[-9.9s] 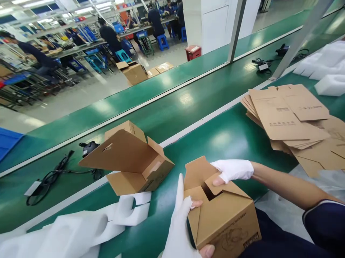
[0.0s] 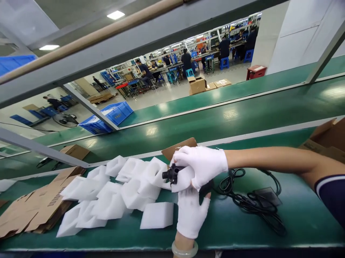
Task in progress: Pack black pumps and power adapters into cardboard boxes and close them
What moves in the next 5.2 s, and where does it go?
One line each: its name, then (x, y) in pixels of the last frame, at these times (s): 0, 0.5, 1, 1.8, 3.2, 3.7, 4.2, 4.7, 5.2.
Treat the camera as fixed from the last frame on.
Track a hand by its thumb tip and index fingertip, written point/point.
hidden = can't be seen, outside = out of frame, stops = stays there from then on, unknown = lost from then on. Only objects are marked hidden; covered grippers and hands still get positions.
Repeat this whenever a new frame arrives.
brown cardboard pump box: (182, 154) (183, 166) (183, 166) (175, 166) (175, 166) (175, 166) (172, 169) (175, 169) (170, 166)
black pump: (174, 174) (191, 175) (202, 169) hidden hidden hidden hidden hidden hidden
white foam sleeve: (183, 179) (190, 170) (197, 164) stops
black power adapter with cable: (264, 199) (264, 199) (256, 207) (261, 199) (226, 208) (215, 198) (229, 200) (211, 182) (188, 158)
left hand: (206, 192)/(198, 182) (204, 192)/(198, 183) (211, 186)/(210, 175) (223, 171)/(218, 163) (185, 173)/(184, 178) (194, 180)/(195, 179) (184, 174)/(185, 174) (187, 170)/(187, 174) (179, 165)/(177, 166)
right hand: (196, 184)/(178, 162) (205, 182)/(192, 170) (235, 183)/(234, 178) (264, 175)/(261, 177) (209, 175)/(200, 174) (200, 172)/(192, 169) (194, 165)/(194, 166) (216, 183)/(213, 181) (200, 159)/(196, 153)

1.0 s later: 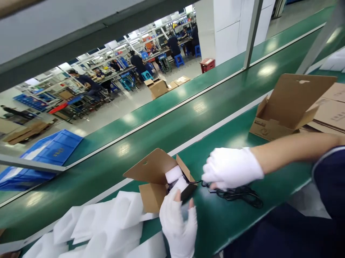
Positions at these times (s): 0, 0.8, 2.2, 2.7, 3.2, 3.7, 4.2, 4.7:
brown cardboard pump box: (161, 183) (155, 185) (155, 185) (155, 185) (151, 191) (154, 189) (146, 190) (147, 195)
black power adapter with cable: (237, 192) (239, 181) (214, 205) (202, 201) (215, 196) (196, 184) (162, 174) (166, 194)
left hand: (190, 198)/(184, 188) (192, 183)/(186, 175) (163, 193)/(163, 198) (173, 198)/(175, 194) (161, 195)/(164, 193) (164, 189)/(166, 192) (153, 188)/(153, 188) (160, 203)/(162, 201)
right hand: (210, 185)/(209, 179) (234, 160)/(233, 163) (184, 189)/(175, 190) (174, 189)/(165, 189) (169, 181)/(169, 181) (197, 187)/(195, 185) (170, 174)/(164, 169) (152, 191)/(148, 194)

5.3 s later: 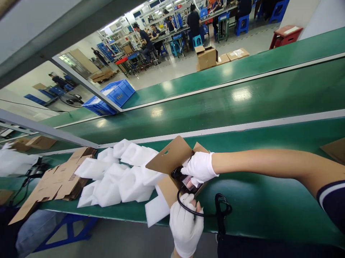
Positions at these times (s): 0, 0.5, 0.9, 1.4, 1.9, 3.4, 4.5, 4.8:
brown cardboard pump box: (177, 172) (178, 168) (179, 164) (175, 161) (178, 168) (172, 164) (177, 162) (176, 163)
black power adapter with cable: (190, 183) (189, 174) (194, 168) (190, 169) (192, 176) (188, 173) stops
left hand: (194, 204)/(196, 202) (193, 186)/(191, 182) (188, 178)/(186, 171) (186, 181)/(188, 172) (191, 184)/(189, 174) (180, 169)/(176, 162) (189, 170)/(180, 158) (191, 170)/(180, 158)
right hand: (188, 188)/(186, 173) (207, 178)/(207, 174) (215, 200)/(211, 198) (203, 174)/(202, 169) (180, 168)/(183, 164) (189, 159)/(187, 158) (192, 154)/(187, 152) (186, 151)/(186, 145)

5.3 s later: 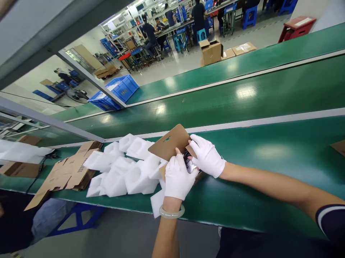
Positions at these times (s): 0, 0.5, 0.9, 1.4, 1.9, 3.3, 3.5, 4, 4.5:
brown cardboard pump box: (177, 156) (176, 157) (175, 159) (176, 149) (177, 148) (179, 146) stops
black power adapter with cable: (191, 165) (188, 170) (183, 171) (189, 169) (192, 162) (184, 161) (183, 161) (186, 162) (186, 160)
left hand: (194, 165)/(177, 149) (192, 168)/(176, 149) (168, 184)/(155, 175) (181, 170)/(177, 157) (188, 170)/(189, 154) (174, 166)/(175, 163) (175, 167)/(173, 160) (180, 165)/(179, 159) (179, 161)/(180, 157)
right hand: (189, 156)/(188, 144) (184, 166)/(179, 161) (183, 162)/(181, 162) (184, 161)/(180, 160) (195, 151)/(186, 149) (180, 152)/(183, 150) (182, 153)/(180, 148) (181, 158)/(182, 154) (182, 154)/(181, 152)

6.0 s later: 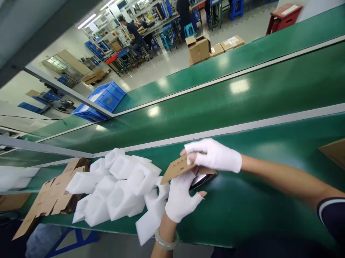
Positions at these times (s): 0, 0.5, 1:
left hand: (204, 192)/(197, 171) (181, 191)/(174, 179) (183, 193)/(184, 190)
right hand: (189, 155)/(185, 157) (205, 176)/(202, 167) (210, 178)/(211, 173)

